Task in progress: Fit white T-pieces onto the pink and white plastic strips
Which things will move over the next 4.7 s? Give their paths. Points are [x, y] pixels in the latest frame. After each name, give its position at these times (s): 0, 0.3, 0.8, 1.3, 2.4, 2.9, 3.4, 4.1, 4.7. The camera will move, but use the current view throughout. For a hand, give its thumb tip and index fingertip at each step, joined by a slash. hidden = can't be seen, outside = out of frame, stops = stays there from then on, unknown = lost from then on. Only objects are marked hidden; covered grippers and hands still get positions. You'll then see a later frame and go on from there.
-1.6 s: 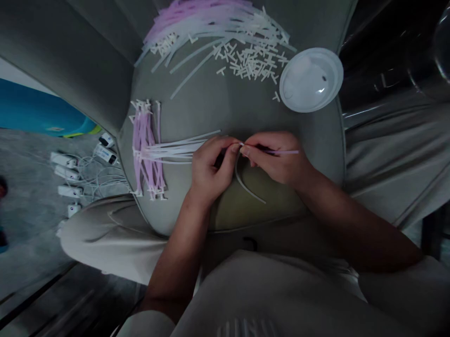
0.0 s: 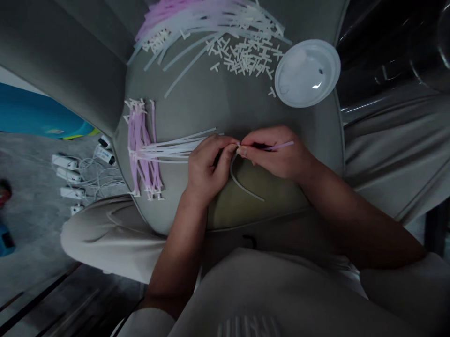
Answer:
left hand: [236, 146]/[240, 148] [232, 146]/[238, 145] [235, 147]/[242, 147] [235, 147]/[242, 147] [236, 146]/[243, 148] [237, 147]/[242, 148] [235, 153]/[240, 151] [233, 158]/[235, 155] [228, 152]/[227, 148]
right hand: [231, 149]/[242, 159] [235, 150]/[242, 161] [234, 151]/[242, 161] [234, 153]/[243, 162] [232, 150]/[243, 159] [234, 150]/[242, 160] [235, 155]/[245, 165] [234, 161]/[243, 168] [233, 166]/[238, 166]

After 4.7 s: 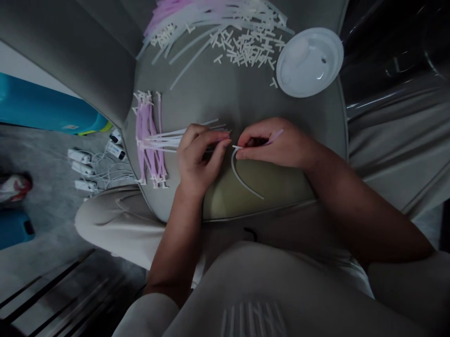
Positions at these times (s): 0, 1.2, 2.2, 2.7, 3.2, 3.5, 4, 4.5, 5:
white plastic strip with T-piece: [240, 181] [245, 167] [247, 168] [245, 173] stops
pink plastic strip: [267, 142] [254, 125] [242, 130] [242, 130] [243, 130] [243, 130] [243, 130] [243, 130] [248, 128]
pink plastic strip: hidden [214, 128] [221, 132] [231, 139] [230, 142] [244, 126] [247, 114] [244, 116] [260, 92]
left hand: [229, 140]/[228, 137] [215, 131]/[218, 124] [204, 132]/[209, 130] [215, 142]/[227, 139] [223, 142]/[233, 138] [168, 124]/[187, 125] [164, 127]/[193, 156] [172, 139]/[200, 147] [215, 151]/[223, 141]
right hand: [234, 154]/[239, 155] [231, 132]/[253, 156] [243, 138]/[242, 148] [232, 124]/[241, 134] [226, 146]/[236, 151] [240, 123]/[247, 136] [244, 107]/[249, 123] [241, 112]/[246, 126] [256, 94]/[267, 109]

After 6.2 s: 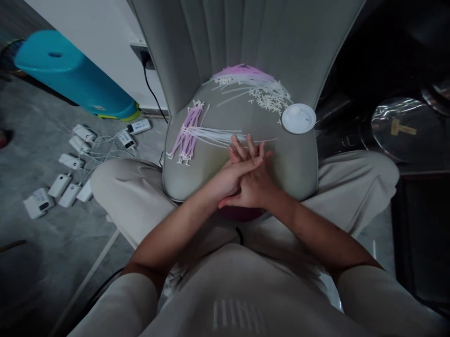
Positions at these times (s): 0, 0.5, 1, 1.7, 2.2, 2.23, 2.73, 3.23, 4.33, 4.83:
right hand: [216, 206]/[220, 148] [221, 185]/[215, 154] [231, 169]/[218, 154] [244, 173]/[224, 155] [244, 165]/[238, 144] [245, 163]/[241, 141] [245, 156]/[242, 156] [251, 156]/[242, 151] unknown

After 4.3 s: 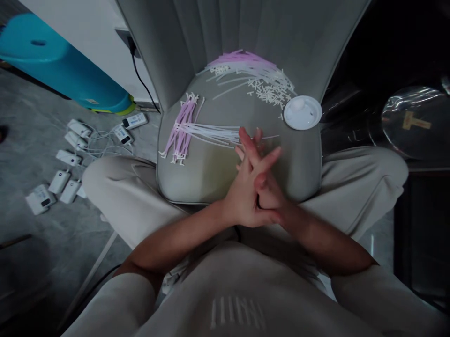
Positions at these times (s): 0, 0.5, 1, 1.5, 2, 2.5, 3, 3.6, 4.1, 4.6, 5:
white plastic strip with T-piece: [255, 187] [255, 187] [255, 187] [255, 187] [251, 173] [242, 166] [257, 235] hidden hidden hidden hidden
pink plastic strip: hidden [243, 145] [243, 145] [243, 145] [243, 138] [243, 130] [250, 129] hidden hidden hidden hidden

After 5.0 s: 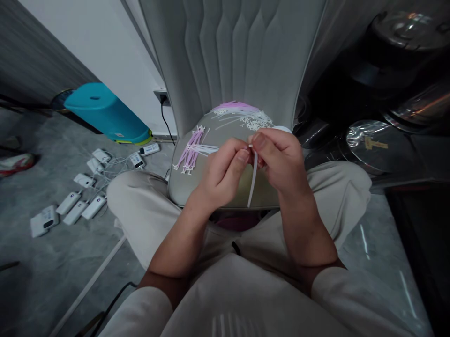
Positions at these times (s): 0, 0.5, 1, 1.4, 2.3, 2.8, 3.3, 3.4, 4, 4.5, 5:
white plastic strip with T-piece: [254, 177] [246, 185] [244, 184] [246, 183] [240, 171] [240, 169] [253, 164] [245, 164] [240, 179] [234, 182] [232, 181]
pink plastic strip: [244, 154] [237, 159] [237, 157] hidden hidden hidden hidden hidden [233, 149] stops
left hand: [245, 155]/[251, 163] [238, 155]/[240, 173] [237, 155]/[241, 173] [239, 155]/[240, 172] [240, 151]/[238, 169] [241, 149]/[236, 166] [240, 136]/[246, 139] [236, 133]/[244, 138] [236, 146]/[237, 163] [233, 149]/[238, 165] [233, 150]/[238, 167]
right hand: [250, 131]/[256, 163] [236, 144]/[249, 170] [236, 141]/[241, 169] [234, 143]/[248, 169] [234, 139]/[254, 164] [234, 139]/[254, 161] [266, 102]/[268, 148] [265, 99]/[268, 147] [238, 139]/[253, 158] [236, 142]/[255, 165] [236, 140]/[256, 164]

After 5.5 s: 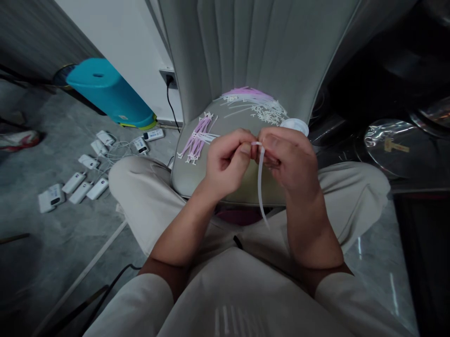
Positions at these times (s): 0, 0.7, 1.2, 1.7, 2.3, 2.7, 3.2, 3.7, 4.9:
white plastic strip with T-piece: [259, 188] [258, 165] [257, 166] [256, 165] [258, 167] [260, 166] [260, 166] [260, 166] [253, 175]

